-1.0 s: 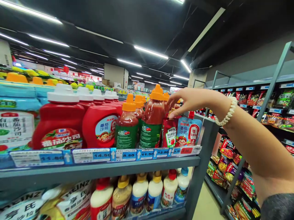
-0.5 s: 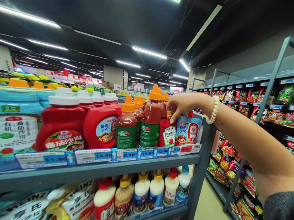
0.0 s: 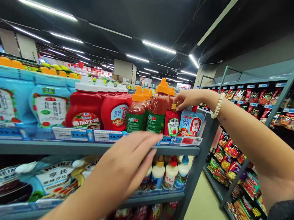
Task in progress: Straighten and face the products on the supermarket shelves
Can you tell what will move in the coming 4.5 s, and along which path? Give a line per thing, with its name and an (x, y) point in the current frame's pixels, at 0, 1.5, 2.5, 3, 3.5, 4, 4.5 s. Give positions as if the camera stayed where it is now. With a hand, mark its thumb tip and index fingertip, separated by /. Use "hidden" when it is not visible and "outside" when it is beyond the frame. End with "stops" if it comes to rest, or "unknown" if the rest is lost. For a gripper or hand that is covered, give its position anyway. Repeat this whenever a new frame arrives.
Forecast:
left hand: (147, 159)/(167, 142) (181, 111)/(178, 107) (175, 107)/(176, 106) stops
right hand: (176, 111)/(175, 111) (183, 110)/(180, 109) (187, 115)/(189, 110) (180, 108)/(177, 109) (178, 112)/(176, 109) (179, 107)/(175, 105) (176, 109)/(177, 105)

